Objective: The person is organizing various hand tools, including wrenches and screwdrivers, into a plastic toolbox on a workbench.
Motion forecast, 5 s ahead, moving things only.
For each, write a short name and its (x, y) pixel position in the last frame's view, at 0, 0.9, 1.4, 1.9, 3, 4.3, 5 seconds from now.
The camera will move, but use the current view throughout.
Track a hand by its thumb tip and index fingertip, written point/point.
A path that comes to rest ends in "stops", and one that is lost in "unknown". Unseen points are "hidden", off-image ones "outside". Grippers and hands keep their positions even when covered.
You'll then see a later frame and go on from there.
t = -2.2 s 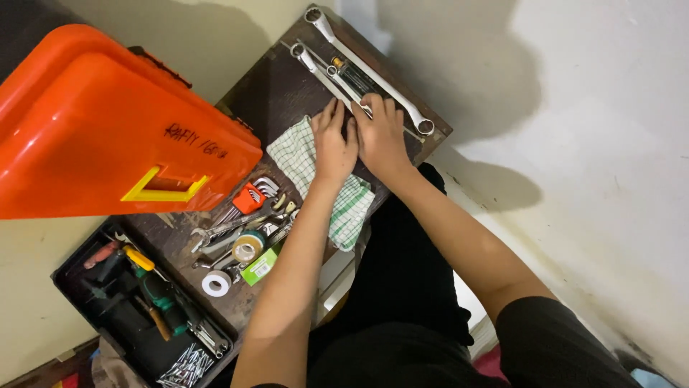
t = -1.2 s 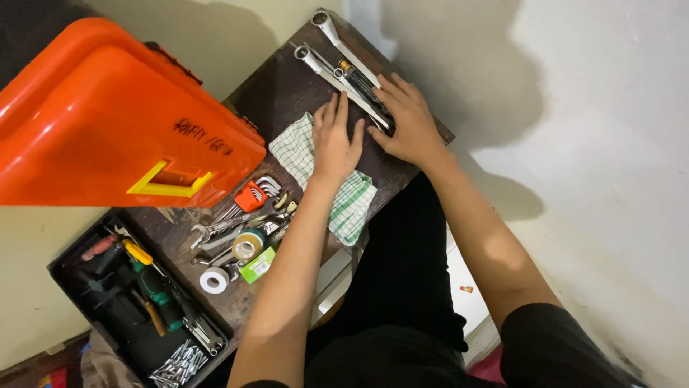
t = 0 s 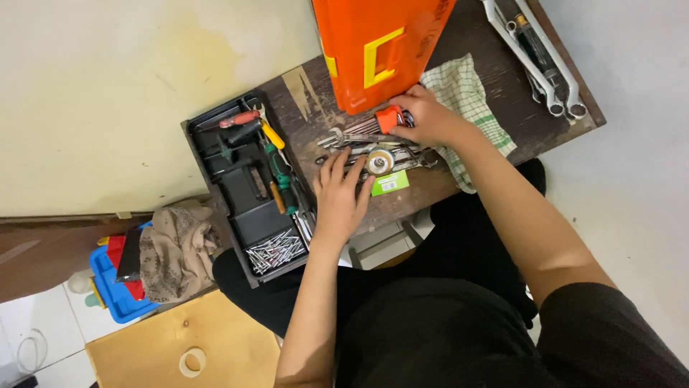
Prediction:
hex key set in orange holder: (385, 121) (434, 110) (502, 119) (536, 84) (528, 25) (531, 37) (531, 37)
green checked cloth: (469, 110) (469, 110) (469, 110) (469, 110) (469, 110) (469, 110) (438, 112)
left hand: (372, 179)/(364, 158) (387, 154)/(377, 156) (490, 93)/(493, 106) (527, 70)/(510, 76) (544, 38)/(516, 27) (450, 139)/(442, 105) (417, 179)/(400, 143)
right hand: (391, 135)/(390, 104) (442, 115)/(450, 84) (514, 139)/(518, 118) (528, 106)/(553, 75) (519, 37)/(536, 15) (450, 136)/(439, 114) (453, 133)/(434, 125)

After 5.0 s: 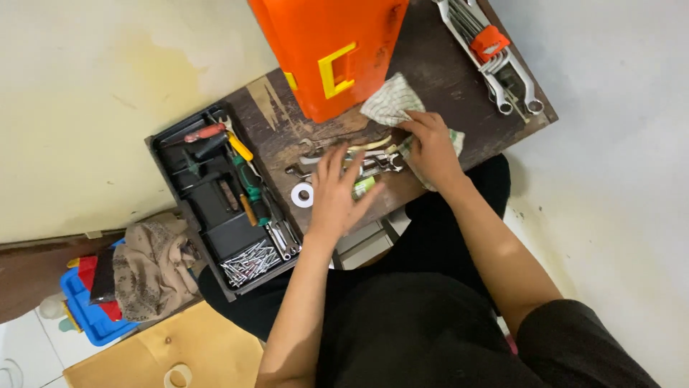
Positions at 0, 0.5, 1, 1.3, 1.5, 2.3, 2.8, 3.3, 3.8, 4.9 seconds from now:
green checked cloth: (403, 116) (323, 160) (252, 114) stops
dark open-end wrench: (332, 139) (332, 139) (332, 139) (336, 139) (336, 140) (428, 112) (452, 67) (450, 54) (451, 49) (456, 55)
left hand: (385, 185)/(367, 150) (318, 153)/(300, 129) (294, 152)/(290, 134) (322, 166)/(316, 158) (324, 164)/(315, 156) (437, 111)/(424, 108) (452, 58)/(451, 62) (445, 41)/(442, 44) (453, 57)/(456, 39) (322, 168)/(321, 156)
right hand: (418, 136)/(400, 129) (322, 152)/(318, 154) (359, 143)/(345, 134) (359, 141)/(353, 133) (359, 142)/(359, 132) (443, 136)/(439, 123) (473, 93)/(474, 69) (471, 95)/(464, 87) (462, 101)/(457, 90) (371, 162)/(367, 145)

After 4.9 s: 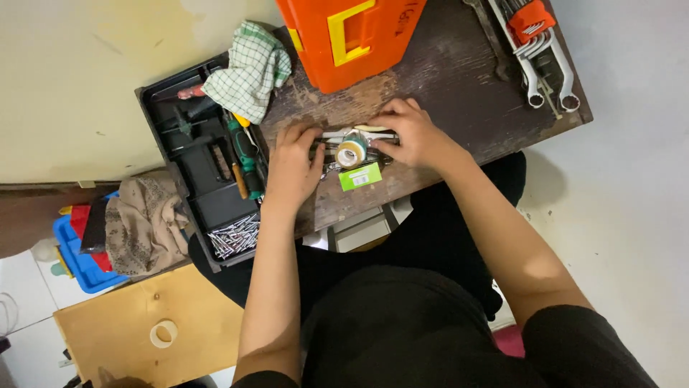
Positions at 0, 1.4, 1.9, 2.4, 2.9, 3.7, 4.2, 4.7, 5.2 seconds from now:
slim offset ring wrench: hidden (328, 136) (341, 127) (378, 116) (489, 51) (485, 19) (495, 15) (492, 30) (492, 30)
left hand: (321, 146)/(322, 133) (371, 188)/(361, 146) (369, 192)/(358, 150) (383, 127)/(383, 120) (511, 53)/(501, 62) (476, 72)/(491, 39) (478, 79)/(491, 43) (359, 133)/(362, 119) (360, 201)/(339, 161)
right hand: (376, 145)/(374, 126) (364, 142)/(364, 134) (379, 123)/(377, 123) (422, 134)/(412, 137) (501, 108)/(511, 96) (509, 48)/(514, 54) (502, 58)/(508, 46) (393, 138)/(389, 130) (380, 162)/(379, 151)

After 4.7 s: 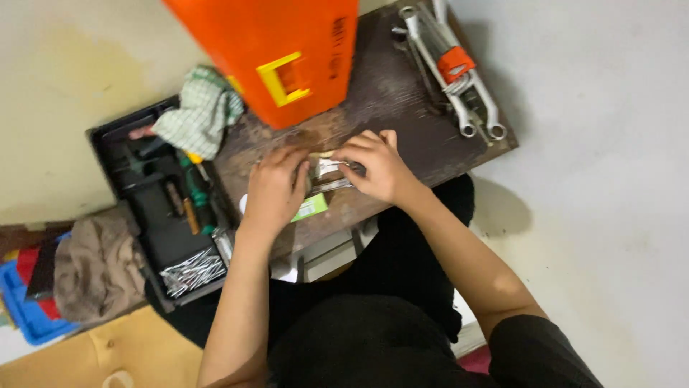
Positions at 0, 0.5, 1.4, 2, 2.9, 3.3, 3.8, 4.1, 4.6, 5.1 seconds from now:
small green box: (310, 207) (310, 207) (285, 201) (232, 164) stops
yellow tape roll: (298, 185) (298, 185) (291, 135) (297, 136) stops
teal tape roll: (304, 175) (304, 175) (292, 141) (295, 146) hidden hidden hidden hidden hidden hidden
shiny open-end wrench: (328, 186) (328, 186) (328, 186) (291, 195) (290, 159) (340, 143) (422, 79) (413, 70) (408, 79) (415, 83)
left hand: (307, 166)/(310, 153) (312, 231)/(290, 193) (289, 216)/(277, 194) (229, 175)/(203, 149) (247, 180)/(238, 166) (350, 170)/(353, 170) (426, 110)/(423, 90) (415, 97)/(407, 83) (417, 96)/(404, 85) (354, 134)/(358, 114)
right hand: (340, 169)/(336, 162) (334, 192)/(332, 181) (285, 142)/(295, 123) (304, 199)/(304, 191) (298, 175)/(294, 172) (337, 146)/(333, 141) (429, 92)/(433, 77) (440, 89)/(431, 81) (442, 94)/(439, 86) (366, 125)/(360, 119)

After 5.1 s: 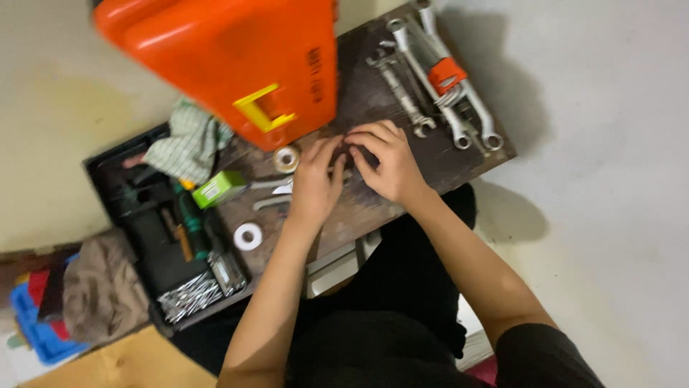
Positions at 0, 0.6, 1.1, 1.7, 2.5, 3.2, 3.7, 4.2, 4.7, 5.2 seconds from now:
grey-handled shears: (280, 188) (298, 191) (308, 179) (399, 88) (399, 72) (392, 71) stops
cream-handled pruning shears: (317, 178) (317, 178) (317, 178) (317, 178) (317, 178) (316, 189) (349, 167) (419, 81) (409, 75) (407, 85)
left hand: (340, 157)/(343, 137) (278, 215)/(275, 200) (292, 200)/(290, 194) (405, 136)/(386, 110) (407, 121)/(392, 82) (304, 203)/(306, 198) (358, 179)/(361, 182) (415, 97)/(414, 100) (409, 111)/(399, 84) (356, 153)/(356, 123)
right hand: (352, 148)/(345, 142) (310, 205)/(301, 178) (344, 173)/(353, 145) (414, 118)/(418, 112) (415, 99)/(420, 75) (328, 199)/(318, 173) (365, 190)/(358, 168) (432, 100)/(429, 81) (430, 78)/(425, 70) (356, 132)/(354, 115)

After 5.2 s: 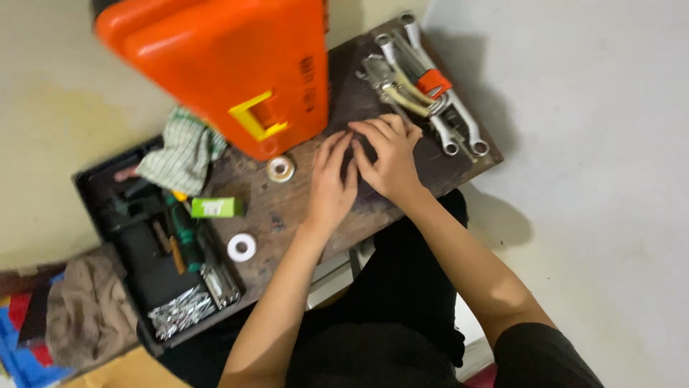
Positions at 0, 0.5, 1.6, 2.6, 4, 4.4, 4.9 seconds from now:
yellow tape roll: (280, 168) (282, 173) (309, 198) (361, 174) (375, 149) (399, 106) (379, 37)
teal tape roll: hidden (283, 182) (300, 208) hidden (360, 163) (383, 115) (368, 43)
white tape roll: (241, 247) (241, 247) (280, 223) (328, 200) (367, 157) (389, 111) (373, 38)
left hand: (352, 162)/(352, 132) (272, 232)/(271, 219) (289, 225)/(274, 205) (338, 208)/(328, 184) (377, 174)/(362, 147) (400, 127)/(384, 95) (393, 93)/(371, 65)
right hand: (352, 141)/(349, 124) (283, 193)/(274, 168) (310, 216)/(309, 204) (349, 187)/(359, 176) (372, 163)/(381, 132) (392, 124)/(400, 91) (373, 51)/(380, 25)

